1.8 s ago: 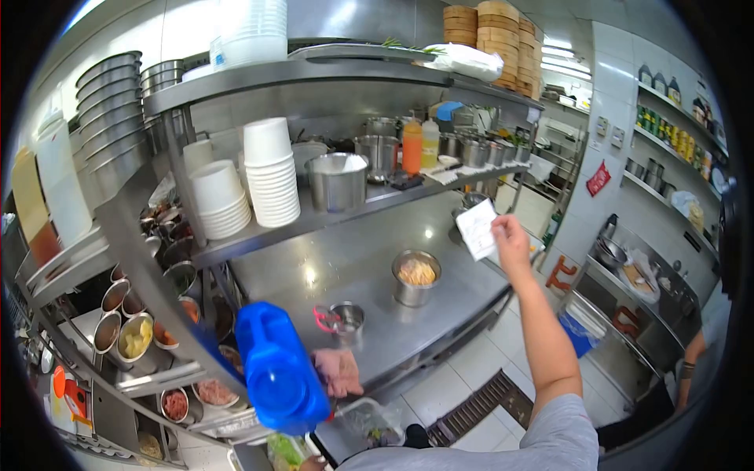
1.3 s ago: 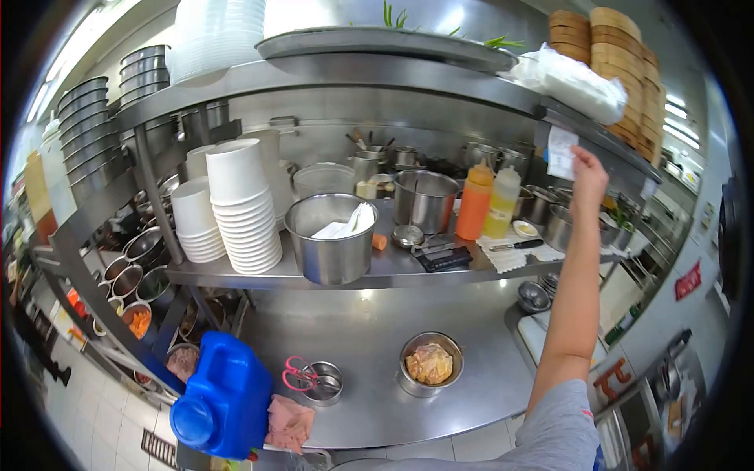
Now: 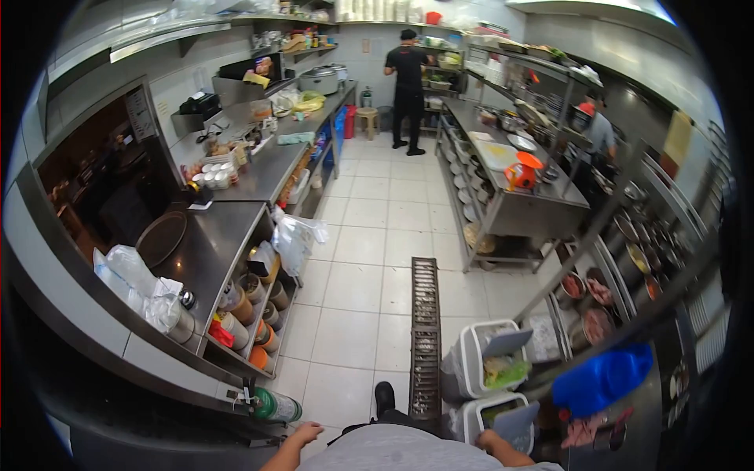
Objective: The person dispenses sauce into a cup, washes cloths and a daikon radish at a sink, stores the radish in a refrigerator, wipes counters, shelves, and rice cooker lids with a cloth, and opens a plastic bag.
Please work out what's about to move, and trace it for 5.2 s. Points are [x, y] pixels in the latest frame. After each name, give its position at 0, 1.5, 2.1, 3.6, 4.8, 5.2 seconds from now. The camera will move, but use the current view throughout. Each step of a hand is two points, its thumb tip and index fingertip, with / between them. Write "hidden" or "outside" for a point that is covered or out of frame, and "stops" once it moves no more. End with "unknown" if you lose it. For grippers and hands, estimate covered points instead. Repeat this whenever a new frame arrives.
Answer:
small pink cloth: hidden [305, 115] [305, 115] [343, 139] [309, 240] [219, 308]
small green cloth: hidden [300, 116] [300, 116] [352, 144] [325, 242] [251, 329]
left hand: [324, 429]/[321, 428] [315, 154]/[315, 154] [304, 122]/[298, 123] [348, 135]/[353, 141] [313, 227]/[317, 241] [241, 319]/[235, 331]
right hand: [475, 446]/[477, 445] [392, 226]/[396, 230] [373, 164]/[376, 167] [292, 141]/[282, 139] [257, 198]/[244, 213] [191, 286]/[188, 290]

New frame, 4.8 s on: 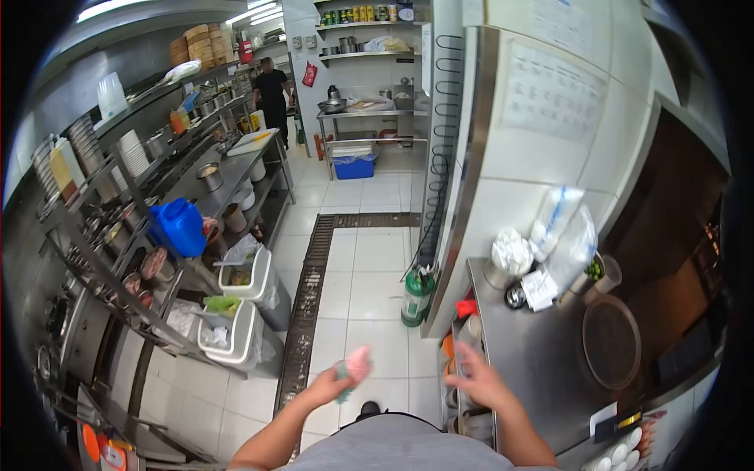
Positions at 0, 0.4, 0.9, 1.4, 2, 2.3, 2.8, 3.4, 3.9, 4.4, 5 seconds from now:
small pink cloth: [358, 363] [405, 228] [360, 126] [386, 126] [376, 97] [392, 91] [420, 96] [406, 94] [407, 95] [408, 95] [412, 101]
small green cloth: [344, 379] [380, 238] [300, 199] [358, 142] [362, 111] [390, 90] [395, 91] [403, 95] stops
left hand: [354, 380]/[351, 372] [380, 226]/[387, 226] [300, 188]/[304, 191] [357, 130]/[357, 132] [366, 104]/[367, 105] [387, 84]/[388, 86] [393, 86]/[395, 88] [408, 92]/[409, 93] [407, 97]/[410, 97] [406, 93]/[407, 94] [413, 99]/[411, 101]
right hand: [449, 377]/[459, 349] [433, 217]/[433, 214] [360, 119]/[357, 121] [384, 115]/[386, 116] [375, 93]/[375, 95] [391, 87]/[393, 88] [417, 90]/[418, 88] [406, 90]/[406, 91] [407, 89]/[408, 89] [410, 92]/[410, 94] [404, 93]/[403, 92]

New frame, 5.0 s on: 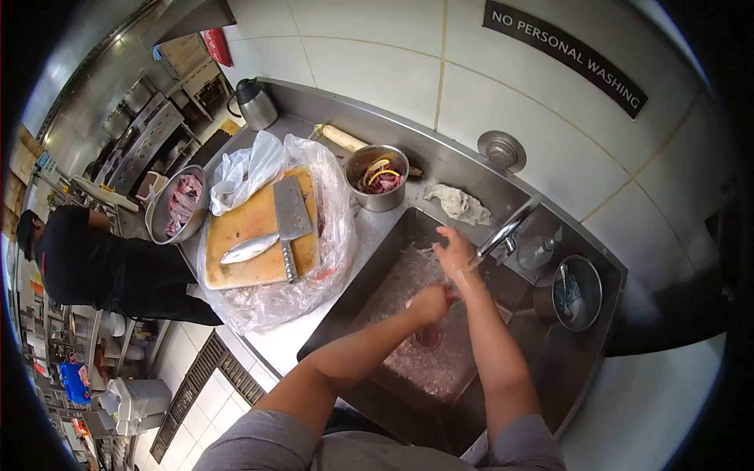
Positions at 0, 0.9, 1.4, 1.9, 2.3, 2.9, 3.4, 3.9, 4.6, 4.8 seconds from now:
small pink cloth: [448, 297] [381, 305] [371, 276] [386, 305] [426, 309] [391, 345] [355, 377] [328, 411] [375, 436] [391, 438]
small green cloth: [427, 282] [380, 299] hidden hidden hidden hidden [368, 390] [346, 418] [393, 444] [411, 442]
white daikon radish: [345, 139] [363, 151] [401, 193] [441, 254] [453, 271] [409, 314] [441, 445] outside hidden hidden
small steel pot of food scraps: [378, 177] [378, 177] [371, 206] [375, 182] stops
left hand: [453, 297]/[446, 290] [383, 307]/[375, 311] [380, 255]/[374, 238] [401, 275]/[402, 265] [454, 296]/[446, 287] [408, 345]/[396, 333] [367, 380]/[363, 368] [360, 413]/[349, 403] [411, 433]/[404, 429] [426, 429]/[420, 428]
right hand: [436, 244]/[444, 228] [423, 183]/[425, 183] [424, 245]/[435, 241] [430, 320]/[438, 310] [440, 326]/[446, 307] [457, 297]/[478, 267] [436, 441]/[452, 431] outside unknown

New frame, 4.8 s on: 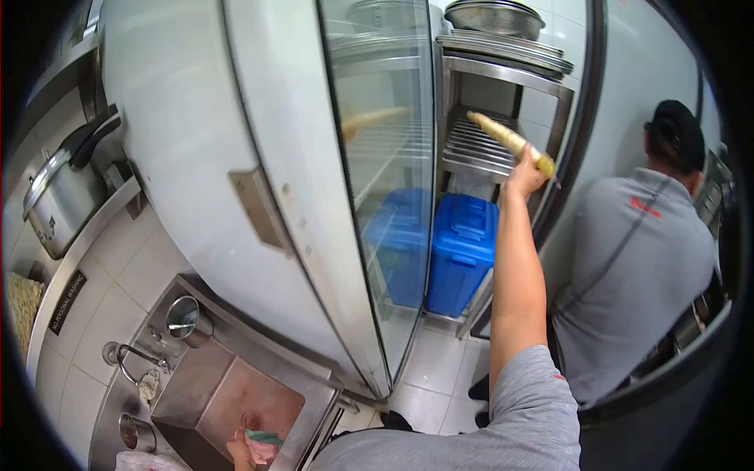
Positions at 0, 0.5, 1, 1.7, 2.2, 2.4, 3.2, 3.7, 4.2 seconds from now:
small pink cloth: [260, 451] [275, 451] [232, 462] [178, 434] [171, 402] [172, 409] [158, 399] [165, 405] [158, 398]
small green cloth: [264, 437] [271, 431] [228, 448] [171, 421] [163, 413] [160, 410] [149, 397] hidden hidden
white daikon radish: [512, 141] [459, 157] stops
left hand: [241, 427]/[245, 431] [244, 427]/[245, 428] [219, 456]/[214, 451] [171, 427]/[173, 427] [177, 398]/[178, 396] [168, 410]/[172, 408] [159, 401]/[155, 399] [163, 405]/[163, 411] [161, 404]/[153, 399]
right hand: [524, 144]/[541, 153] [469, 176]/[489, 158] [206, 408]/[189, 400] [180, 382]/[170, 375] [155, 397]/[160, 395] [162, 403]/[167, 398] [150, 388]/[151, 391] [154, 397]/[153, 394] [156, 390]/[158, 392]

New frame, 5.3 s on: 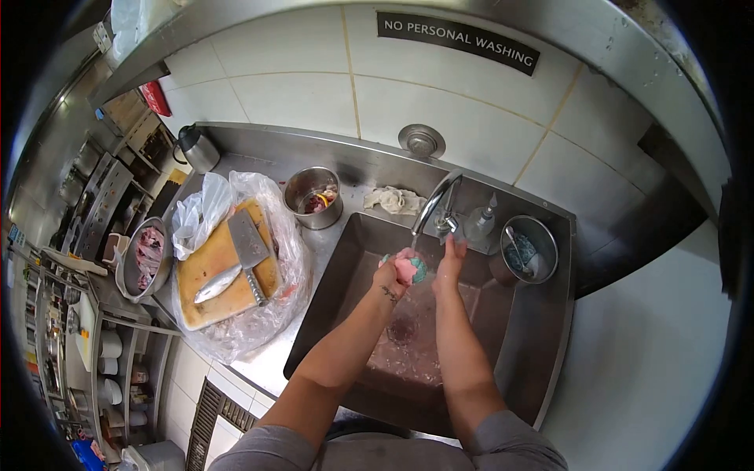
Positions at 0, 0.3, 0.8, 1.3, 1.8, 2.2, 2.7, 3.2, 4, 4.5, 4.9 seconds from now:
small pink cloth: [404, 268] [405, 271] hidden hidden hidden hidden hidden hidden [341, 443] [344, 470] [350, 464]
small green cloth: [418, 268] [415, 266] hidden hidden hidden hidden hidden hidden [351, 453] outside outside
left hand: [396, 253]/[407, 250] [393, 254]/[403, 252] [428, 277]/[429, 278] [389, 407]/[397, 402] [390, 393]/[396, 386] [383, 408]/[396, 397] outside outside [334, 458]/[357, 449] outside outside
right hand: [450, 237]/[466, 239] [417, 266]/[430, 246] [446, 264]/[432, 258] [353, 375]/[342, 361] [356, 372]/[359, 368] [348, 390]/[350, 384] outside/[412, 468] outside outside outside outside

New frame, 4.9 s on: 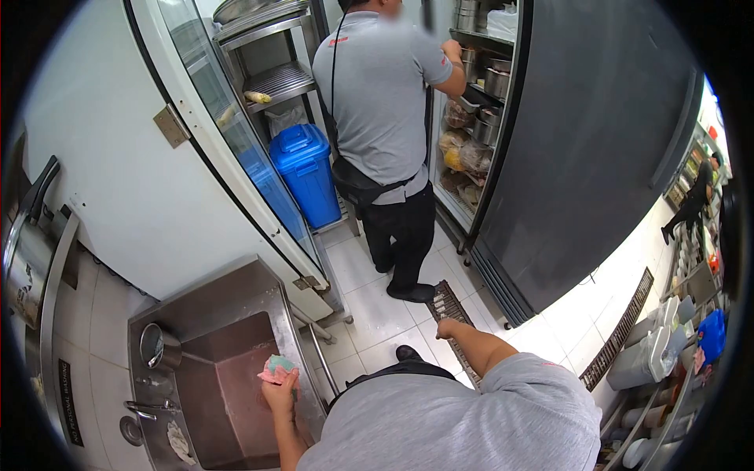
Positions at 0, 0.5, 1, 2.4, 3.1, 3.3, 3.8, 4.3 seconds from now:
small pink cloth: [275, 376] [268, 385] [267, 382] [347, 405] [348, 402] [347, 403] [343, 402] [313, 302]
small green cloth: [280, 364] [273, 373] [271, 370] [354, 402] [354, 398] [352, 399] [351, 397] [324, 295]
left hand: [295, 372]/[279, 362] [288, 380]/[274, 373] [289, 378]/[273, 370] [357, 409]/[346, 403] [358, 409]/[347, 401] [357, 408]/[349, 399] [355, 406]/[345, 398] [329, 304]/[322, 292]
right hand: [437, 339]/[442, 334] [437, 334]/[441, 330] [438, 333]/[441, 329] [519, 395]/[524, 396] [536, 424]/[537, 420] [529, 412]/[534, 407] [358, 363]/[355, 353] [416, 315]/[418, 316]

